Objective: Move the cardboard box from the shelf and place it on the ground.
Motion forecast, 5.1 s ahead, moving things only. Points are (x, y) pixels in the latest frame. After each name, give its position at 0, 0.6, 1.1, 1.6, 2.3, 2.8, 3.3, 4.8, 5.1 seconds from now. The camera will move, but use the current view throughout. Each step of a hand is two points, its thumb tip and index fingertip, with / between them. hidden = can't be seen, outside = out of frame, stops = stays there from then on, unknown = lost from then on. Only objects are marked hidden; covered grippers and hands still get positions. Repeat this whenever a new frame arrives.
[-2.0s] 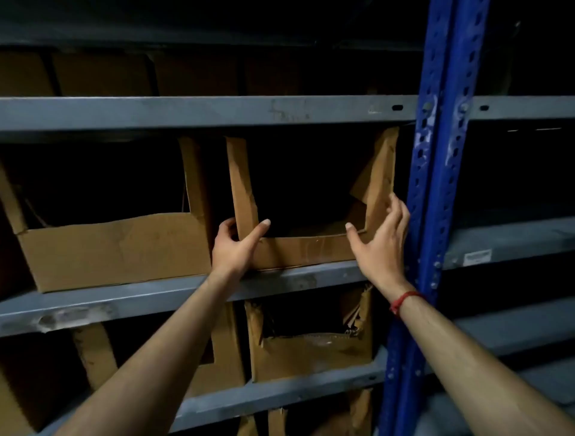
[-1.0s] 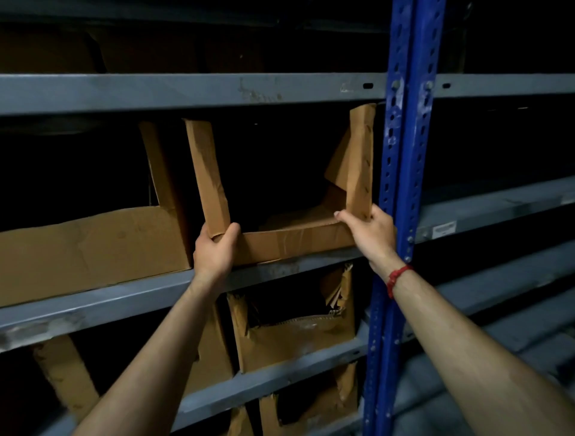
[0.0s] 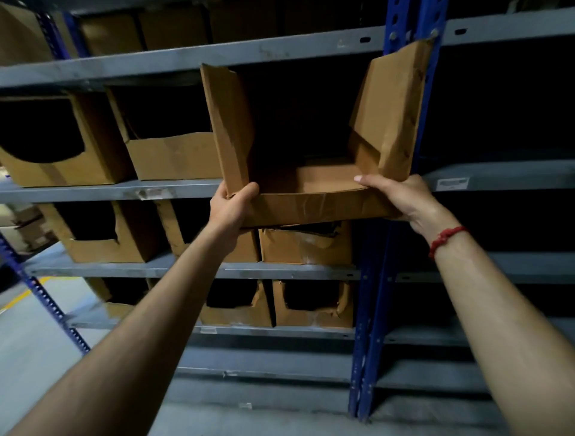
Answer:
narrow cardboard box with low front: (310, 148) (311, 181) (335, 189) (336, 193) (338, 222) (354, 250) (273, 327) outside outside
left hand: (256, 183)/(244, 180) (264, 228)/(227, 194) (177, 134)/(212, 132) (228, 162)/(221, 153) (223, 166)/(208, 158) (207, 212)/(186, 191) (55, 395)/(16, 375) outside outside
right hand: (360, 172)/(380, 173) (407, 194)/(385, 198) (467, 138)/(443, 179) (436, 124)/(446, 135) (446, 122)/(447, 123) (450, 127)/(456, 124) (389, 219)/(394, 227) outside outside

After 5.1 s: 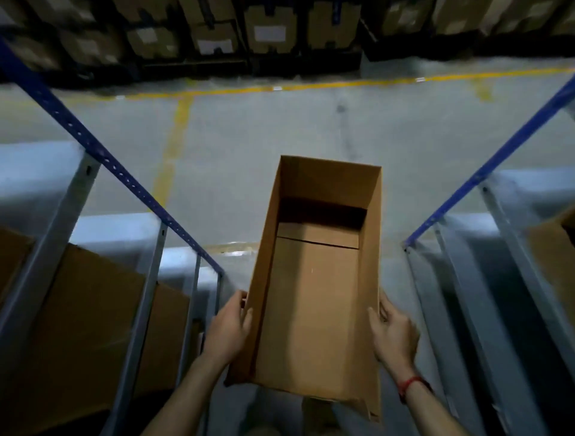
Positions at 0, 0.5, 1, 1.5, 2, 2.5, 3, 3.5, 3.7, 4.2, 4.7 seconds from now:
narrow cardboard box with low front: (314, 279) (291, 261) (260, 256) (255, 253) (249, 253) stops
left hand: (254, 309)/(256, 304) (241, 266)/(241, 257) (216, 261)/(218, 256) (229, 268)/(222, 257) (258, 252)/(247, 233) (333, 205)/(330, 181) outside unknown
right hand: (372, 311)/(377, 288) (323, 255)/(326, 240) (279, 252)/(283, 242) (262, 272)/(275, 255) (276, 246)/(288, 234) (357, 212)/(382, 194) outside unknown

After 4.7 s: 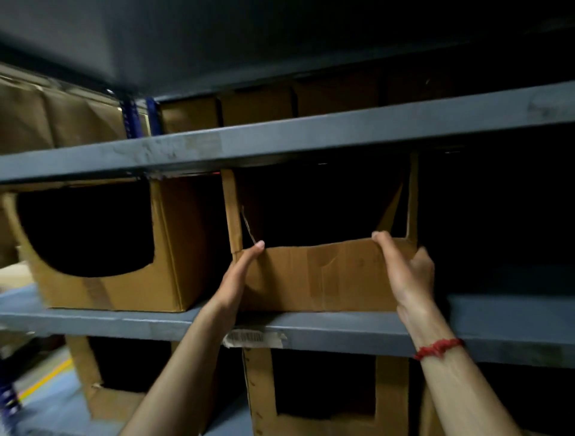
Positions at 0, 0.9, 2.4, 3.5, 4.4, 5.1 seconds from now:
cardboard box with tall straight front: (323, 238) (389, 317) hidden hidden outside outside
left hand: (262, 244)/(264, 250) (234, 318)/(234, 323) unknown
right hand: (379, 230)/(410, 240) (471, 301)/(469, 299) unknown

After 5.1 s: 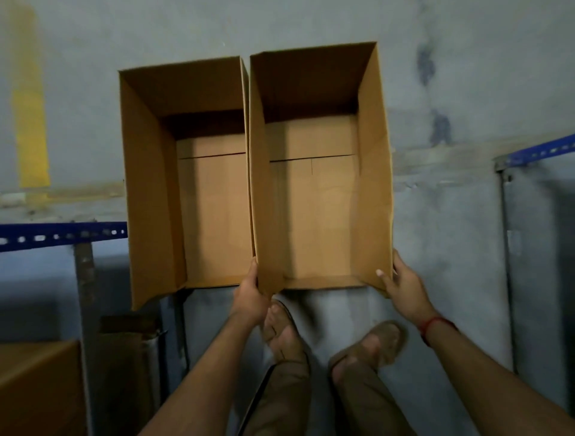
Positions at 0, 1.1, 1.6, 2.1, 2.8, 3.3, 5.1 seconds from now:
cardboard box with tall straight front: (319, 171) (296, 179) stops

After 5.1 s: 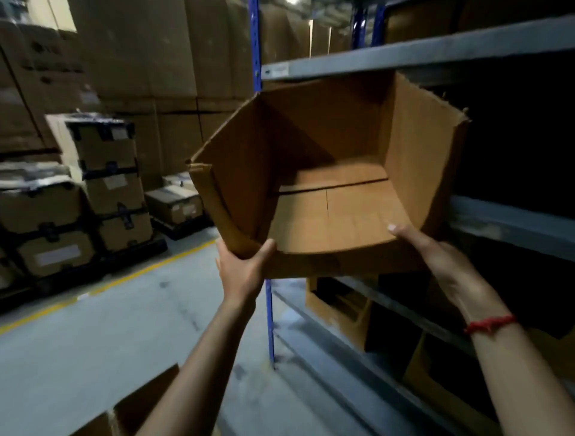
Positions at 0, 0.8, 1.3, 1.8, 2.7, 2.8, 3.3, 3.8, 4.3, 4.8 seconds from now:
cardboard box with U-shaped cutout: (328, 180) (268, 257) (235, 299) (244, 349) (235, 374) (242, 372) (245, 380) (241, 395) stops

